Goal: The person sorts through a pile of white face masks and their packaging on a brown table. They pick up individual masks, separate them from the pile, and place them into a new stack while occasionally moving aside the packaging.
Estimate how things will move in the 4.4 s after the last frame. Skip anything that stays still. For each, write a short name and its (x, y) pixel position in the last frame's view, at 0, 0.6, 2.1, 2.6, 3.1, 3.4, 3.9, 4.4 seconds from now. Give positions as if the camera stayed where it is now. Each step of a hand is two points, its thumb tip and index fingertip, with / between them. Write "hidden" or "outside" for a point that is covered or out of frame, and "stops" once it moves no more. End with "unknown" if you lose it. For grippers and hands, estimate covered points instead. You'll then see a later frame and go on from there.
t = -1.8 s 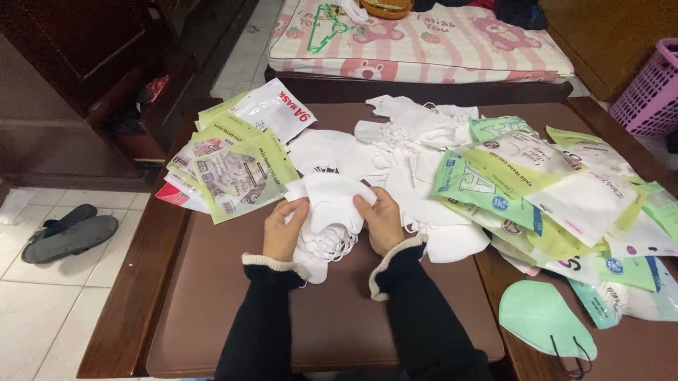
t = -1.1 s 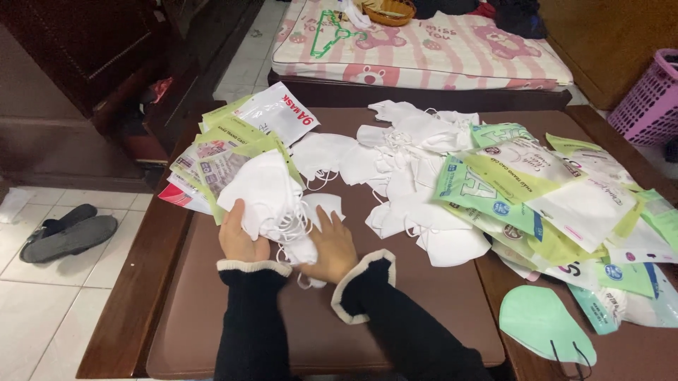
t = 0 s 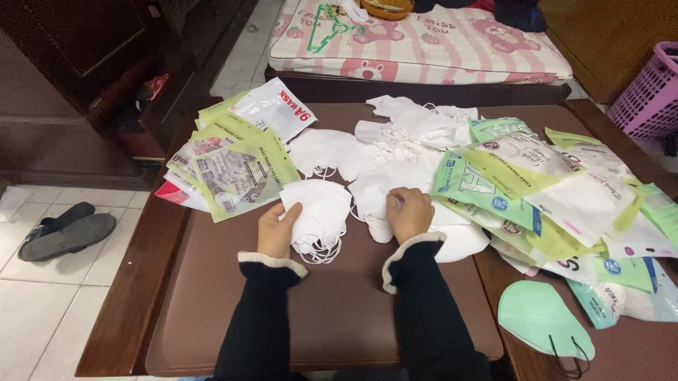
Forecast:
stack of white face masks: (316, 215) (321, 216) (316, 217) (323, 226) stops
left hand: (302, 202)/(298, 199) (306, 196)/(308, 201) (304, 206)/(287, 192) (305, 218)/(312, 208) (305, 218)/(310, 207) (306, 205)/(316, 208) (313, 210)/(309, 213) (307, 206)/(288, 193)
right hand: (391, 198)/(393, 196) (342, 211)/(344, 209) (383, 201)/(405, 187) (378, 206)/(389, 193) (377, 205)/(377, 201) (363, 207)/(357, 199) (374, 210)/(381, 189) (396, 195)/(393, 191)

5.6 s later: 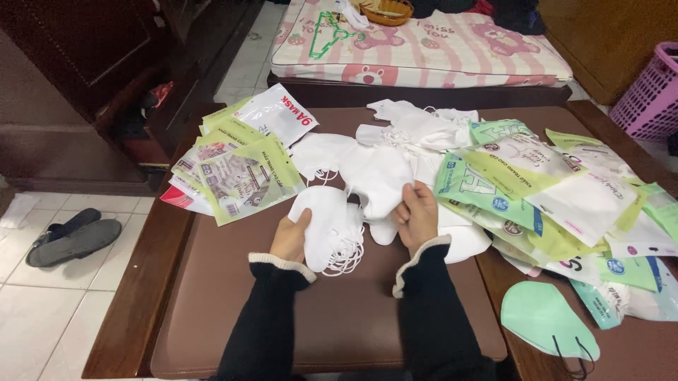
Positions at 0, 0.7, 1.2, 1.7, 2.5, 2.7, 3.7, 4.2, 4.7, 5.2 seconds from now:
white face mask: hidden (385, 197) (340, 210) hidden hidden hidden hidden hidden hidden hidden
white face mask: hidden hidden hidden hidden hidden hidden hidden (375, 204) (337, 205) hidden
left hand: (311, 208)/(310, 209) (311, 211)/(260, 177) (305, 209)/(314, 202) (311, 207)/(311, 207) (311, 200)/(317, 207) (312, 200)/(319, 207) (312, 200)/(314, 203) (310, 206)/(309, 205) (303, 194)/(307, 202) (308, 208)/(303, 204)
right hand: (403, 186)/(403, 188) (382, 209)/(395, 193) (362, 205)/(361, 199) (373, 212)/(379, 199) (322, 234)/(322, 226) (343, 217)/(345, 211) (324, 229)/(325, 220) (369, 219)/(376, 204) (349, 214)/(347, 211) (396, 210)/(406, 194)

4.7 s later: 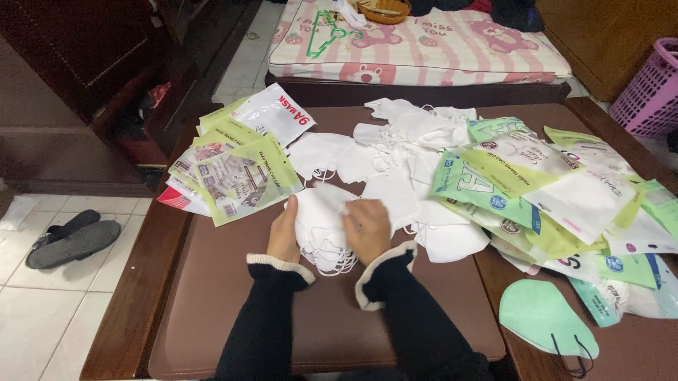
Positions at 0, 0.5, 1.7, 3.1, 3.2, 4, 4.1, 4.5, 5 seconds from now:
stack of white face masks: (321, 229) (325, 226) (320, 227) (331, 226) stops
white face mask: hidden (383, 207) (356, 203) hidden hidden hidden hidden hidden hidden
left hand: (300, 193)/(304, 201) (306, 206)/(302, 203) (301, 215)/(310, 206) (323, 210)/(318, 208) (318, 209)/(314, 207) stops
right hand: (347, 213)/(345, 210) (394, 208)/(404, 192) (373, 193)/(365, 191) (354, 202)/(352, 197) (371, 198)/(375, 190) (411, 187)/(419, 176) (400, 188)/(412, 171) (386, 192)/(394, 177) (405, 199)/(408, 196)

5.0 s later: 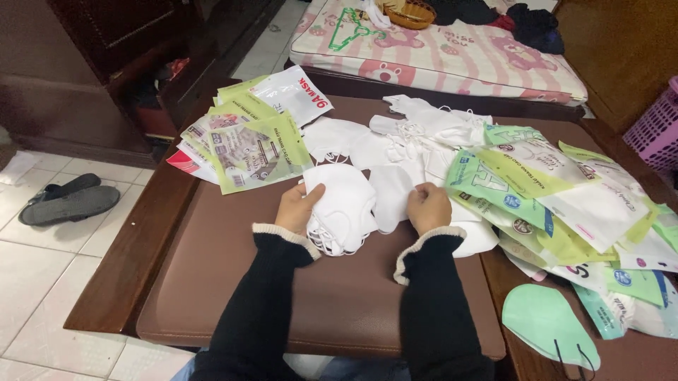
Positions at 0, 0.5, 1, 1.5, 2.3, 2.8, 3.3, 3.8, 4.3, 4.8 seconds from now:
stack of white face masks: (339, 205) (334, 216) (300, 179) (304, 181) (299, 184) (301, 183) (333, 206) (337, 207) (334, 202) (334, 208)
white face mask: (393, 195) (354, 189) hidden hidden hidden hidden hidden hidden hidden hidden
white face mask: hidden hidden hidden hidden hidden hidden (381, 193) (383, 195) (382, 189) (382, 168)
left hand: (327, 184)/(323, 185) (323, 174)/(324, 182) (276, 168)/(282, 161) (281, 169)/(283, 163) (277, 164)/(279, 163) (277, 164)/(278, 161) (319, 185)/(313, 183) (321, 186)/(313, 182) (315, 178)/(314, 176) (310, 187)/(317, 178)
right hand: (414, 193)/(417, 191) (387, 183)/(388, 179) (366, 196)/(375, 186) (389, 187)/(393, 184) (349, 203)/(372, 182) (374, 198)/(386, 189) (394, 188)/(411, 182) (389, 195)/(402, 187) (388, 199)/(393, 192) (394, 186)/(412, 166)

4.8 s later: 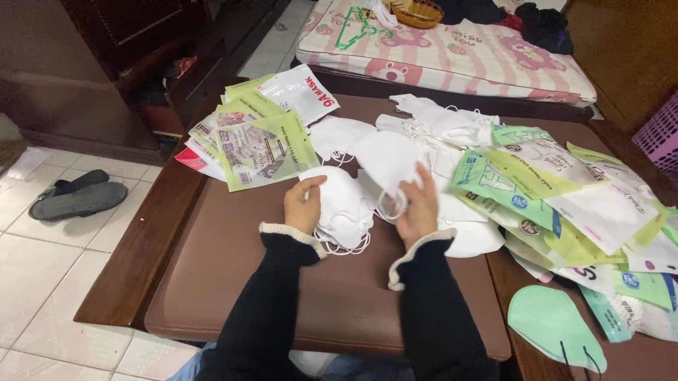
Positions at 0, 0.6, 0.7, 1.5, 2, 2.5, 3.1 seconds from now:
stack of white face masks: (339, 206) (290, 177) (286, 175) (293, 178) (292, 179) (309, 194) (322, 204)
white face mask: hidden hidden hidden (342, 216) (331, 222) (373, 177) hidden
left hand: (315, 185)/(323, 176) (270, 163)/(272, 160) (265, 162)/(270, 157) (269, 164)/(270, 157) (272, 163)/(271, 158) (295, 170)/(281, 167) (317, 181)/(309, 175)
right hand: (400, 185)/(418, 165) (346, 209)/(351, 187) (325, 237)/(331, 195) (387, 209)/(399, 174) (326, 234)/(329, 221) (380, 180)/(381, 175) (351, 199)/(353, 181)

